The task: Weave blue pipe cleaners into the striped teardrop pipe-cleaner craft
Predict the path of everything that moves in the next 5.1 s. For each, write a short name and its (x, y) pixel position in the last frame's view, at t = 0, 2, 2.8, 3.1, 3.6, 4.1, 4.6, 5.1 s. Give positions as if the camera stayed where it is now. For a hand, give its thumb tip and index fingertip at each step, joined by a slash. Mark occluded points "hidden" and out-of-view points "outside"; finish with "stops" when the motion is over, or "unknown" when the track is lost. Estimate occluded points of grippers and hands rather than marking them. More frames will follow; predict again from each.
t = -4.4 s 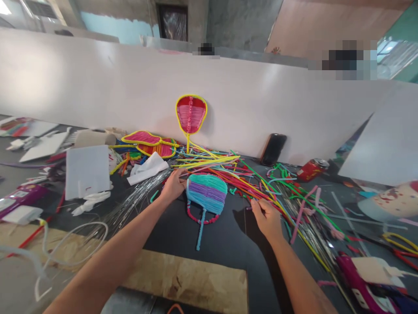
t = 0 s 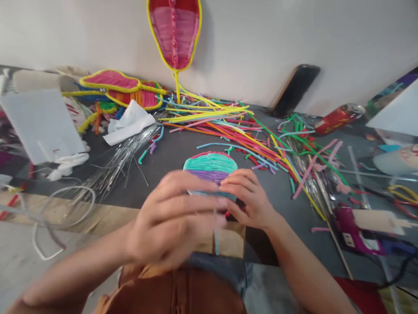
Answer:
striped teal, purple and blue teardrop pipe-cleaner craft: (210, 181) (210, 181) (217, 174) (227, 167) (228, 167) (227, 166) (226, 169) (221, 173)
right hand: (226, 199)/(220, 192) (243, 175)/(240, 166) (242, 167)/(240, 160) (251, 164)/(252, 157) (253, 165)/(255, 159) (253, 163)/(253, 154) (230, 186)/(223, 169) (224, 194)/(216, 182)

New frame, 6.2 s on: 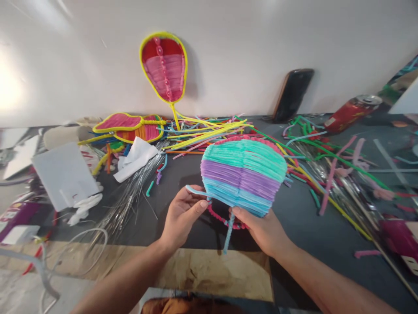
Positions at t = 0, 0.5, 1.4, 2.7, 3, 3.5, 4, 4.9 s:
striped teal, purple and blue teardrop pipe-cleaner craft: (241, 179) (238, 181) (233, 183) (229, 186) (228, 187) (229, 188) (223, 181) (226, 187)
left hand: (207, 202)/(204, 192) (203, 196)/(200, 195) (205, 200)/(204, 200) (207, 200)/(203, 207) (207, 200)/(206, 204) (207, 198)/(202, 203) (205, 198)/(203, 200) (214, 203)/(213, 205)
right hand: (234, 208)/(232, 196) (232, 210)/(229, 199) (230, 213)/(226, 203) (230, 213)/(223, 206) (232, 212)/(225, 209) (233, 210)/(226, 210) (245, 194)/(238, 186) (228, 214)/(228, 218)

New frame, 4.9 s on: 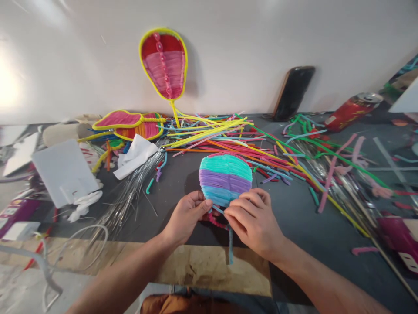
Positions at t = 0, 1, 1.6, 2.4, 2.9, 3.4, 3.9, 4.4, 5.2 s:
striped teal, purple and blue teardrop pipe-cleaner craft: (226, 185) (226, 186) (229, 187) (220, 176) (220, 177) (224, 180) (216, 179) (215, 185) (213, 186)
left hand: (214, 200)/(212, 202) (215, 208)/(215, 196) (220, 209)/(219, 201) (201, 196)/(202, 194) (200, 196)/(202, 194) (202, 197)/(203, 196) (203, 198)/(204, 196) (213, 205)/(213, 199) (216, 207)/(214, 202)
right hand: (227, 211)/(227, 215) (218, 234)/(217, 227) (227, 207)/(228, 212) (239, 201)/(234, 204) (240, 199)/(232, 198) (245, 191)/(235, 189) (252, 185)/(249, 172) (222, 219)/(223, 219) (219, 228)/(215, 215)

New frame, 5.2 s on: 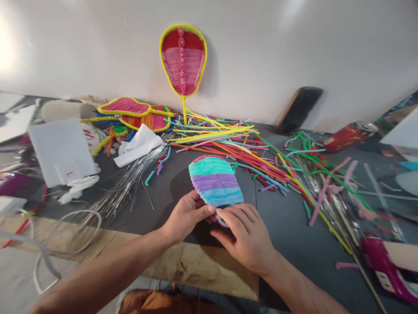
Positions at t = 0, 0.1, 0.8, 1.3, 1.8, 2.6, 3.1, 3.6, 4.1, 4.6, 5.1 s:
striped teal, purple and blue teardrop pipe-cleaner craft: (216, 186) (216, 186) (227, 183) (205, 228) (201, 236) stops
left hand: (217, 207)/(214, 202) (217, 210)/(217, 203) (191, 185)/(186, 182) (229, 209)/(240, 212) (228, 216)/(228, 218) (226, 206)/(226, 208) (228, 209)/(227, 210) (229, 211)/(226, 212) (231, 214)/(228, 215) (226, 207)/(225, 210) (229, 211)/(227, 212)
right hand: (217, 228)/(215, 214) (223, 223)/(215, 213) (267, 197)/(262, 188) (241, 210)/(232, 206) (235, 210)/(229, 207) (245, 197)/(234, 203) (231, 220)/(232, 217) (235, 215)/(229, 210) (238, 207)/(235, 202) (238, 221)/(231, 211) (234, 219)/(233, 222)

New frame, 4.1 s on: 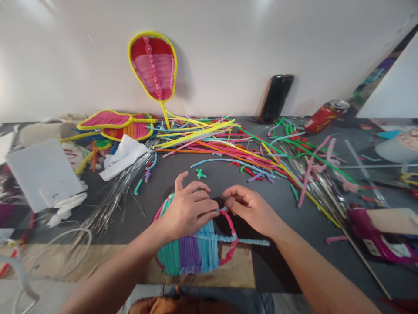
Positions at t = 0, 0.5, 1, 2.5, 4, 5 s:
striped teal, purple and blue teardrop pipe-cleaner craft: (194, 236) (191, 234) (193, 235) (190, 232) (192, 233) (192, 215)
left hand: (218, 210)/(216, 211) (213, 204)/(214, 207) (217, 207)/(216, 209) (211, 201)/(212, 204) (215, 205)/(214, 207) (200, 185)/(201, 185)
right hand: (225, 202)/(223, 198) (224, 215)/(217, 207) (221, 214)/(222, 218) (227, 212)/(215, 201) (226, 214)/(217, 208) (248, 177)/(236, 184)

